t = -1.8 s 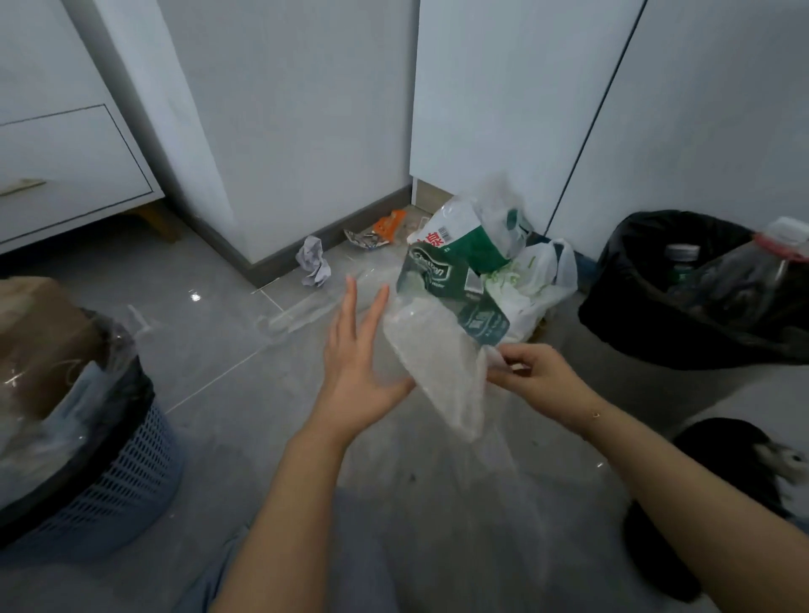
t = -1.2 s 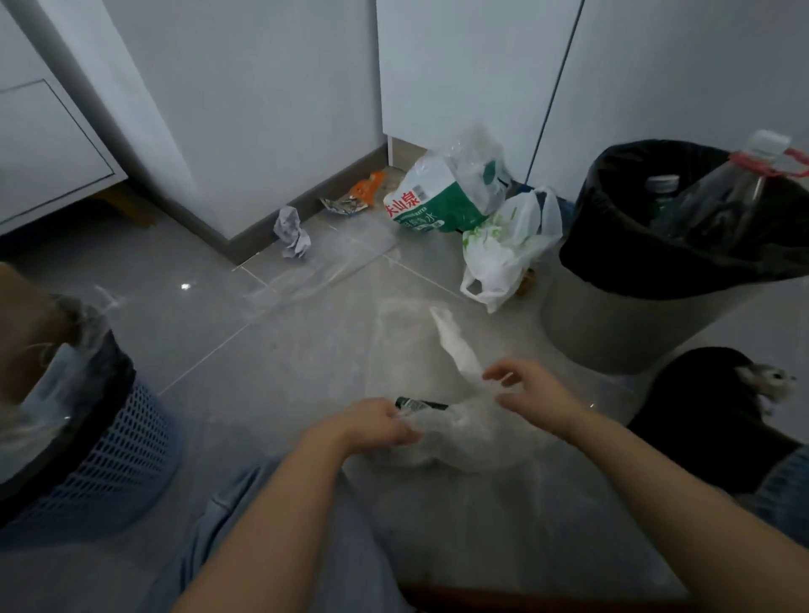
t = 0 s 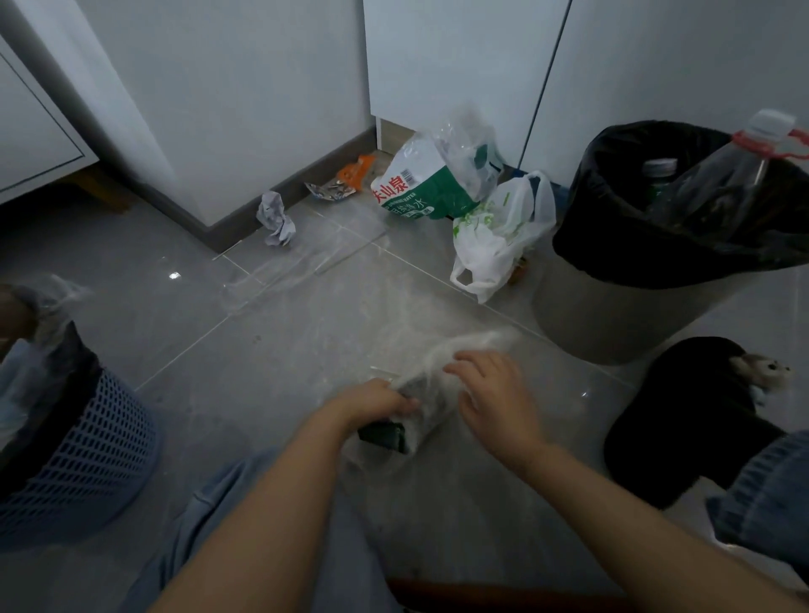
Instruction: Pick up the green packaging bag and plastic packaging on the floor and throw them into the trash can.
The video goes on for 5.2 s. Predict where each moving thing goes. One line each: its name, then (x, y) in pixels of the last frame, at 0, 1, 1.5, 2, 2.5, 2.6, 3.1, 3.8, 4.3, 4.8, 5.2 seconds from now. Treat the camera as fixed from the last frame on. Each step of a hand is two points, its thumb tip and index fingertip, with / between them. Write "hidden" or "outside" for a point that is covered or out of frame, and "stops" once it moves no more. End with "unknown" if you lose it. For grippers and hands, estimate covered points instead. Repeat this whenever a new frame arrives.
green packet bundled with translucent plastic wrap: (421, 402) (419, 367) (424, 384) (354, 335) outside outside outside (31, 434) (0, 445) outside outside
left hand: (418, 403)/(413, 406) (397, 413)/(406, 381) (431, 395)/(408, 364) (363, 386)/(304, 281) outside outside outside outside outside outside (68, 311)/(77, 256)
right hand: (465, 399)/(447, 370) (448, 354)/(450, 348) (447, 397)/(423, 362) (366, 325)/(373, 300) outside outside outside outside outside/(49, 403) outside (196, 285)/(202, 283)

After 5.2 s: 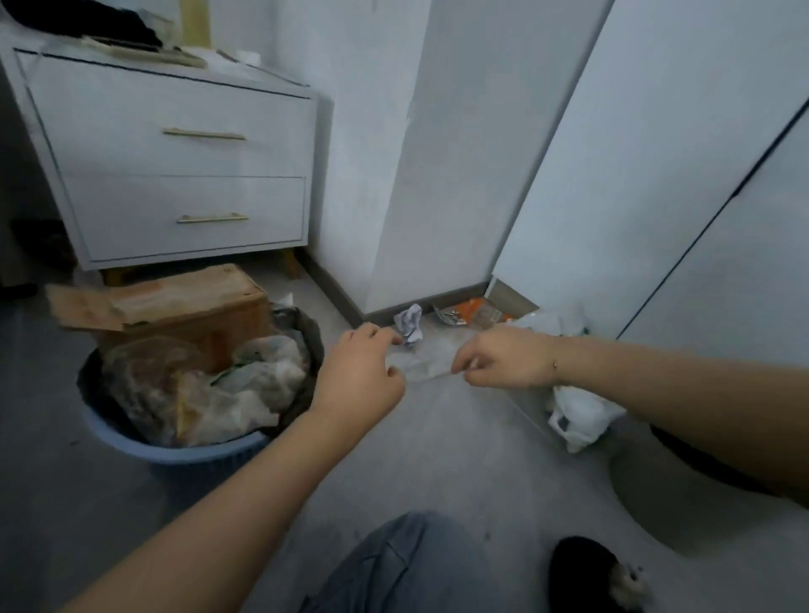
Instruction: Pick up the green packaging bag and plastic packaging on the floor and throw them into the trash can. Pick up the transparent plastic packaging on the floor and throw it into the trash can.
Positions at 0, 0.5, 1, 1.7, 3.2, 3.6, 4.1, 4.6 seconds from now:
transparent plastic packaging: (427, 358) (427, 358) (446, 350) (462, 349) (462, 387) (471, 358) (484, 328) (488, 309)
left hand: (393, 361)/(400, 329) (505, 350)/(512, 341) (432, 358)/(430, 349) (442, 364)/(437, 374) (445, 397)/(428, 386) (459, 371)/(457, 368) (426, 316)/(437, 327) (470, 307)/(468, 297)
right hand: (463, 371)/(449, 368) (534, 356)/(528, 360) (441, 376)/(433, 346) (457, 353)/(457, 353) (471, 398)/(479, 398) (478, 366)/(470, 360) (502, 346)/(487, 337) (491, 320)/(495, 304)

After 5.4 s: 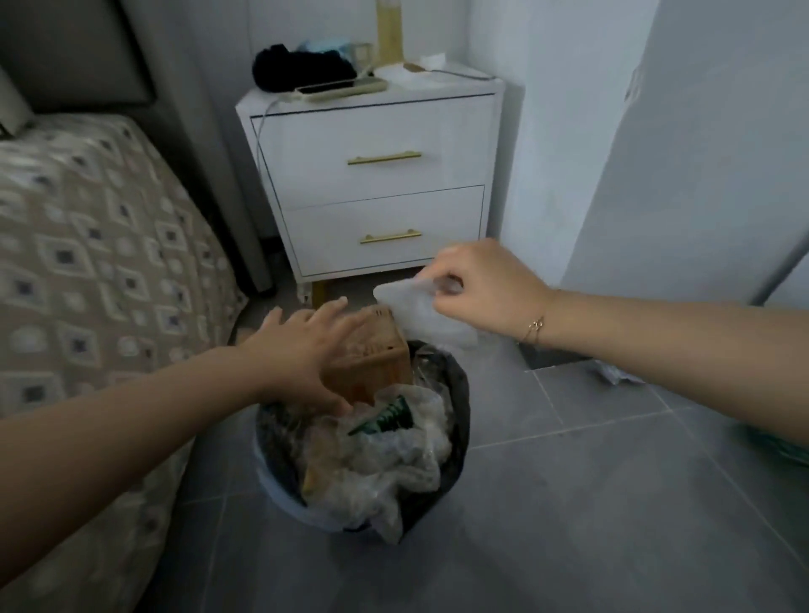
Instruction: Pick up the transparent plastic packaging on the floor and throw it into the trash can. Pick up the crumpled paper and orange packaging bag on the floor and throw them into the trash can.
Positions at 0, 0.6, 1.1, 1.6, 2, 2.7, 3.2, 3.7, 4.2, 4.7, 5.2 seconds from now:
transparent plastic packaging: (423, 310) (438, 342) (456, 342) (465, 341) (470, 340) (469, 337) (493, 324) stops
crumpled white paper: (617, 374) (617, 374) (617, 374) (617, 374) (617, 374) (617, 374) (617, 374) (617, 374) (644, 373) (622, 391) (603, 411)
silver foil blister pack: (671, 361) (671, 361) (671, 361) (671, 361) (671, 361) (671, 361) (671, 361) (671, 361) (671, 361) (671, 361) (656, 354)
brown cardboard box: (364, 351) (380, 326) (361, 320) (370, 325) stops
left hand: (359, 405)/(371, 304) (385, 371)/(397, 288) (376, 396)/(406, 372) (419, 414)/(413, 406) (413, 395)/(435, 383) (453, 384)/(445, 362) (508, 339)/(526, 314) (644, 393)/(650, 385) (649, 381)/(655, 352) (628, 397)/(634, 379) (626, 405)/(614, 395)
right hand: (440, 290)/(430, 295) (418, 394)/(395, 376) (454, 418)/(432, 388) (473, 393)/(444, 369) (498, 386)/(463, 365) (507, 377)/(466, 353) (571, 345)/(536, 329) (721, 411)/(697, 400) (748, 432)/(754, 399) (768, 500)/(769, 487) (666, 359)/(675, 353)

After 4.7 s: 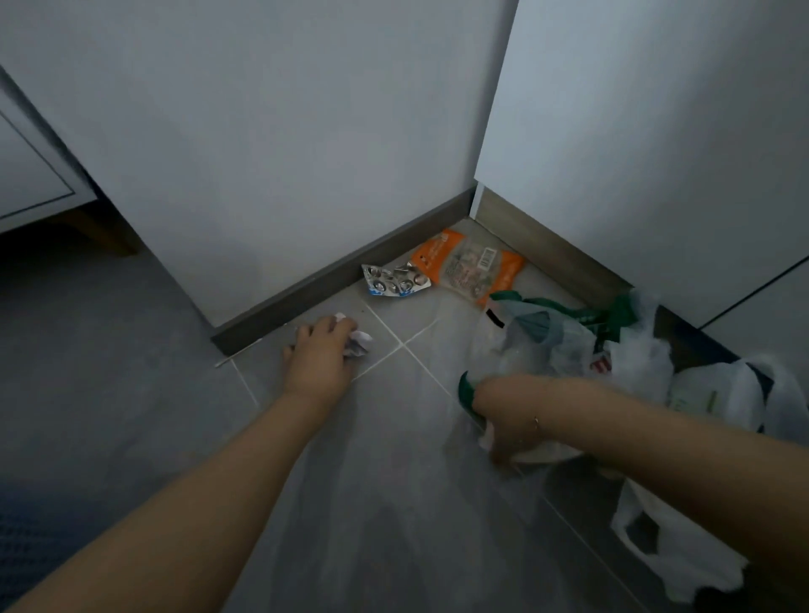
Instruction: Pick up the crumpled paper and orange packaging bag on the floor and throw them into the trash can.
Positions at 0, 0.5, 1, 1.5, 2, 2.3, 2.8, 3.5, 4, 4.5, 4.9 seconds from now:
crumpled white paper: (351, 339) (329, 378) (313, 387) (337, 368) (364, 348) (352, 358) (339, 351) (254, 396) outside hidden hidden
silver foil blister pack: (396, 281) (379, 278) (404, 271) (402, 247) (472, 259) (471, 257) (453, 268) (314, 377) outside hidden hidden
orange snack bag: (469, 265) (469, 265) (469, 265) (469, 265) (469, 265) (465, 262) (437, 255) (191, 335) hidden hidden hidden
green and white bottled-water wrapper: (569, 360) (524, 410) stops
left hand: (346, 355)/(352, 326) (340, 372)/(327, 361) (316, 377)/(283, 348) (321, 371)/(308, 357) (355, 351)/(336, 331) (343, 360)/(325, 341) (325, 356)/(310, 336) (207, 409)/(192, 411) outside unknown
right hand: (480, 449)/(486, 420) (379, 288)/(393, 272) (379, 299)/(391, 286) (412, 235)/(418, 241) (464, 316)/(467, 259) (459, 303)/(461, 266) (453, 280)/(455, 270) (243, 448)/(256, 380) unknown

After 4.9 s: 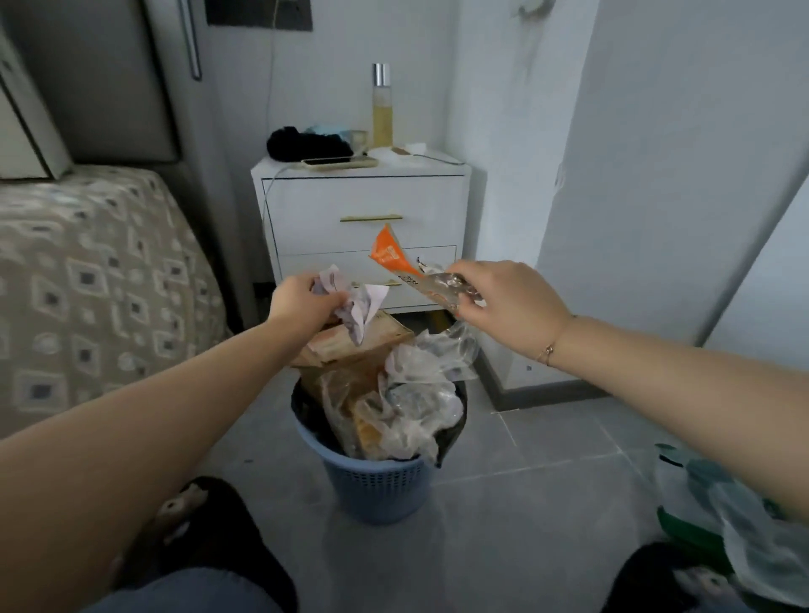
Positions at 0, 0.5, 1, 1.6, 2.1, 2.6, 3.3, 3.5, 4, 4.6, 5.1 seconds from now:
crumpled white paper: (353, 303) (312, 324) (346, 385) (349, 437) (340, 444) (333, 452) hidden hidden hidden hidden hidden
silver foil blister pack: (453, 283) (380, 388) (389, 397) (371, 405) (370, 417) (349, 420) (356, 413) (350, 413) (364, 413) (376, 435) (376, 435)
orange snack bag: (417, 270) (371, 369) (381, 374) (378, 380) (377, 384) (370, 381) (374, 372) (377, 370) (387, 369) (381, 362) (381, 362)
left hand: (344, 294)/(336, 298) (304, 307)/(293, 308) (345, 357)/(364, 348) (342, 432)/(362, 408) (348, 448)/(353, 449) (329, 473)/(343, 438) (343, 449)/(345, 438) (321, 463)/(337, 430) (361, 479)/(379, 411) (371, 421)/(388, 401) (643, 520)/(655, 488)
right hand: (460, 288)/(445, 278) (402, 400)/(384, 392) (408, 431)/(393, 408) (388, 429)/(399, 425) (404, 405)/(385, 413) (384, 400)/(369, 405) (398, 389)/(388, 401) (376, 409)/(370, 411) (414, 422)/(380, 399) (472, 423)/(439, 392) (774, 521)/(719, 470)

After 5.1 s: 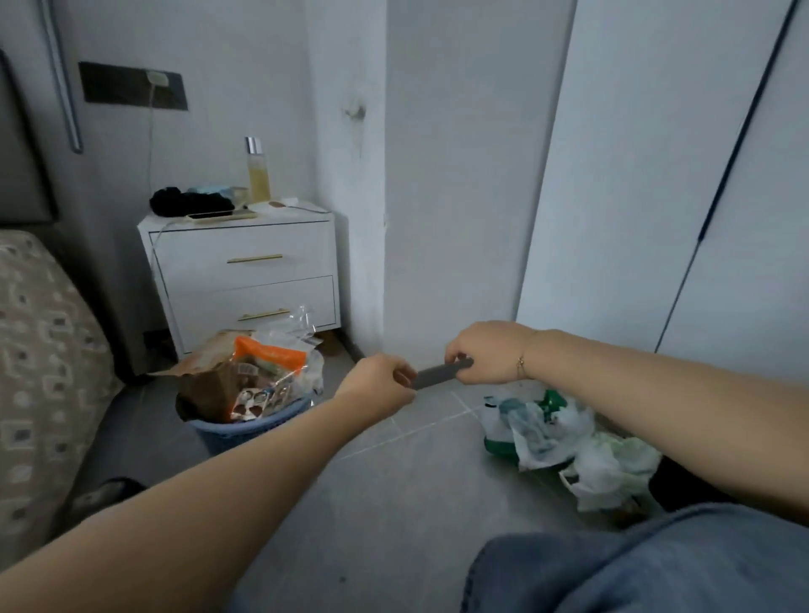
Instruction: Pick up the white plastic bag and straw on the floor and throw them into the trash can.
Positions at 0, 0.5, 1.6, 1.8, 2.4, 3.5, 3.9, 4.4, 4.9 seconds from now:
green and white bottled-water wrapper: (533, 427) (533, 427) (494, 457) (482, 452) (454, 423) (442, 394) stops
white plastic bag with green print: (611, 470) (611, 470) (611, 470) (611, 470) (596, 481) (496, 445) (459, 435) (440, 443) (451, 445)
clear plastic cup with black straw: hidden hidden hidden hidden (558, 449) (534, 482) (532, 476) (513, 459) (513, 459)
small thin white straw: hidden hidden hidden hidden hidden (574, 442) (574, 442) (574, 442) (584, 457)
left hand: (408, 392)/(418, 379) (513, 391)/(528, 386) (461, 451)/(464, 434) (483, 459)/(488, 446) (454, 455)/(457, 433) (465, 436)/(458, 424) (417, 444)/(423, 435) (441, 454)/(437, 442) (446, 449)/(443, 443)
right hand: (455, 372)/(444, 362) (569, 391)/(574, 387) (522, 496)/(507, 485) (509, 483)/(495, 474) (584, 492)/(587, 479) (534, 454)/(528, 455) (511, 446)/(505, 434) (470, 490)/(447, 470) (591, 459)/(593, 461)

